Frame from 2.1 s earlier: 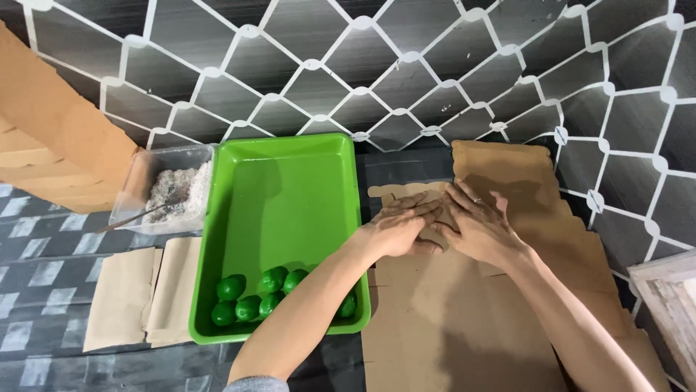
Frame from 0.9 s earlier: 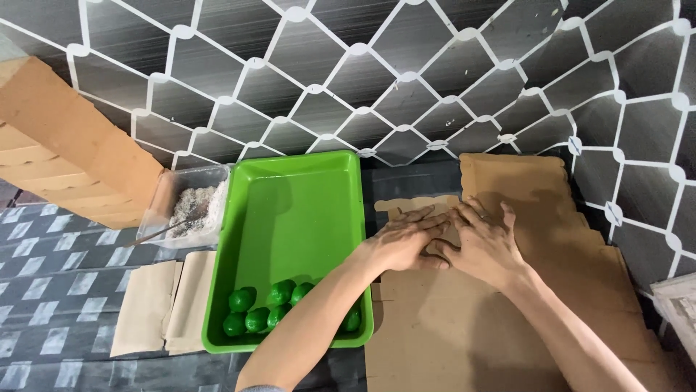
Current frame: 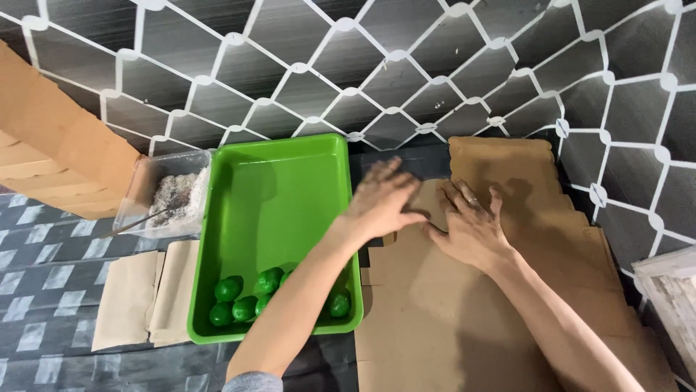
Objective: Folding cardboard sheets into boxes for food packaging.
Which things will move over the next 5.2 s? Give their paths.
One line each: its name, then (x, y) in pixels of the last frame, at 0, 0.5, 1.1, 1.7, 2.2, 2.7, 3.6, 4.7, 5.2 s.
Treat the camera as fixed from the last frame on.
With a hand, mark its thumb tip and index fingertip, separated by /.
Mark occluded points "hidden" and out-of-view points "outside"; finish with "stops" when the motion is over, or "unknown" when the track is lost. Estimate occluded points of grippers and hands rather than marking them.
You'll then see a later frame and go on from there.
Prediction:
left hand: (428, 222)/(419, 185) (390, 216)/(374, 178) (383, 191)/(381, 167) (406, 228)/(389, 203) (412, 230)/(388, 225) (422, 254)/(404, 243) (430, 256)/(398, 236) (429, 255)/(406, 244) (426, 254)/(400, 245)
right hand: (424, 224)/(438, 194) (423, 223)/(440, 193) (424, 222)/(440, 194) (423, 221)/(440, 193) (422, 223)/(439, 193) (438, 213)/(426, 195) (390, 205)/(393, 208) (398, 206)/(401, 212) unknown

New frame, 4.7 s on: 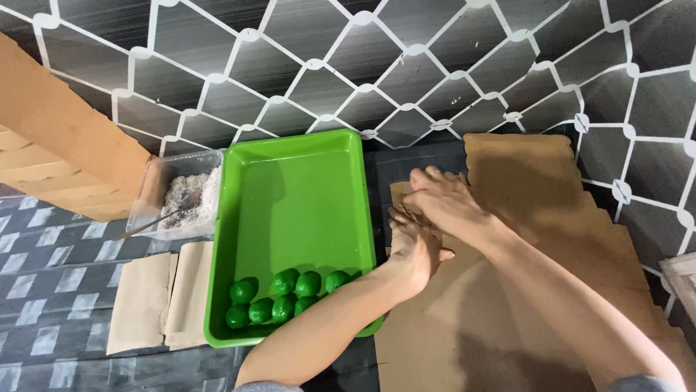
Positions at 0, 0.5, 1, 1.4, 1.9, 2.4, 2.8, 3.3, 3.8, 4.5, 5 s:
flat brown cardboard box blank: (461, 296) (464, 303) (470, 313) (472, 300) (460, 291) (461, 293) (462, 294) (463, 296) (464, 298) (465, 296) (461, 288)
left hand: (449, 254)/(424, 243) (445, 253)/(417, 244) (443, 256)/(417, 254) (451, 252)/(419, 234) (450, 253)/(414, 230) (448, 253)/(416, 239) (452, 251)/(419, 242) (452, 256)/(421, 240) (430, 243)/(417, 235) (424, 234)/(416, 235) (418, 234)/(413, 236)

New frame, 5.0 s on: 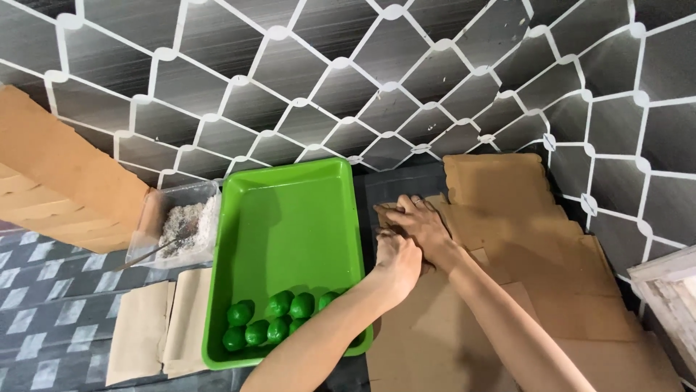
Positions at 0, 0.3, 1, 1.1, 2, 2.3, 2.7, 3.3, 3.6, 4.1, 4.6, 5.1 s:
flat brown cardboard box blank: (448, 307) (446, 308) (448, 322) (448, 321) (445, 318) (443, 319) (443, 318) (461, 322) (467, 327) (466, 337) stops
left hand: (405, 256)/(400, 258) (394, 257)/(393, 258) (388, 280)/(390, 280) (394, 281)/(390, 279) (389, 281)/(386, 274) (385, 281)/(384, 274) (392, 250)/(391, 242) (396, 213)/(399, 201) (414, 208)/(422, 196) (434, 214)/(434, 210) (437, 217)/(448, 218) (445, 250)/(438, 240)
right hand: (388, 228)/(388, 220) (393, 230)/(388, 225) (400, 228)/(388, 227) (400, 228)/(390, 229) (394, 232)/(381, 226) (402, 233)/(391, 218) (447, 204)/(439, 185) (489, 203)/(470, 183) (501, 223)/(488, 197) (501, 229)/(496, 212) (505, 232)/(495, 221) (507, 251)/(492, 244)

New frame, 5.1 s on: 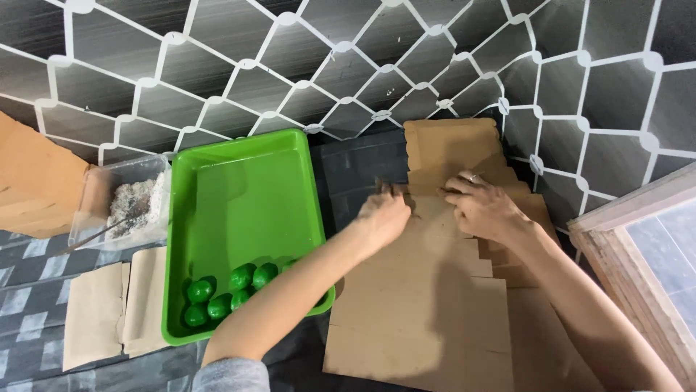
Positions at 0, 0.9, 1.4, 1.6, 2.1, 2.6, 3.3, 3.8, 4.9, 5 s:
left hand: (403, 210)/(398, 202) (430, 241)/(411, 198) (429, 239)/(411, 198) (429, 240)/(415, 200) stops
right hand: (461, 208)/(447, 203) (456, 199)/(430, 197) (442, 196)/(415, 193) (479, 202)/(455, 199) (435, 188)/(444, 180) (391, 185)/(406, 173) (419, 189)/(433, 175) (419, 189)/(433, 173) (444, 190)/(460, 175) (451, 191)/(466, 176)

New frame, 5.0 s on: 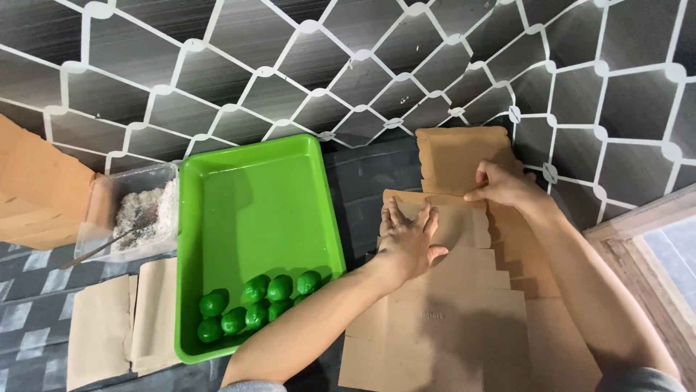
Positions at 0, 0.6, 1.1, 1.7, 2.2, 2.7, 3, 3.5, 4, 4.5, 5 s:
right hand: (465, 199)/(479, 184) (398, 194)/(410, 172) (463, 199)/(476, 174) (402, 193)/(414, 172) (462, 202)/(478, 180) (401, 199)/(413, 177) (462, 202)/(478, 183) (398, 198)/(410, 173) (462, 199)/(483, 185) (404, 197)/(414, 174) (465, 206)/(479, 187)

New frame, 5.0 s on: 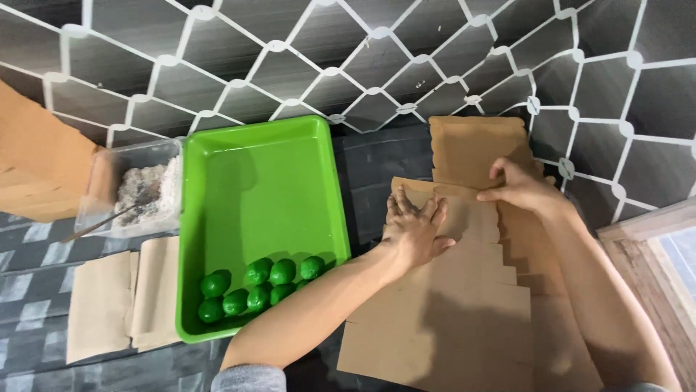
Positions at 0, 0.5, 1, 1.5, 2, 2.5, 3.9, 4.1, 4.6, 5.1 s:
flat brown cardboard box blank: (439, 292) (440, 290) (439, 292) (439, 291) (438, 292) (438, 293) (465, 212) (448, 209) (450, 210) (440, 194)
left hand: (452, 242)/(442, 204) (452, 241)/(440, 204) (453, 242)/(442, 205) (451, 239)/(441, 203) (452, 239)/(443, 203) (449, 239)/(441, 203) (392, 233)/(391, 183) (387, 208)/(381, 160) (388, 203)/(396, 190) (394, 211)/(395, 188)
right hand: (475, 199)/(490, 180) (424, 187)/(437, 164) (448, 191)/(465, 172) (423, 191)/(438, 170) (448, 189)/(464, 173) (430, 189)/(443, 170) (531, 78)/(528, 68) (460, 178)/(453, 168) (411, 276)/(405, 269) (415, 212)/(412, 209)

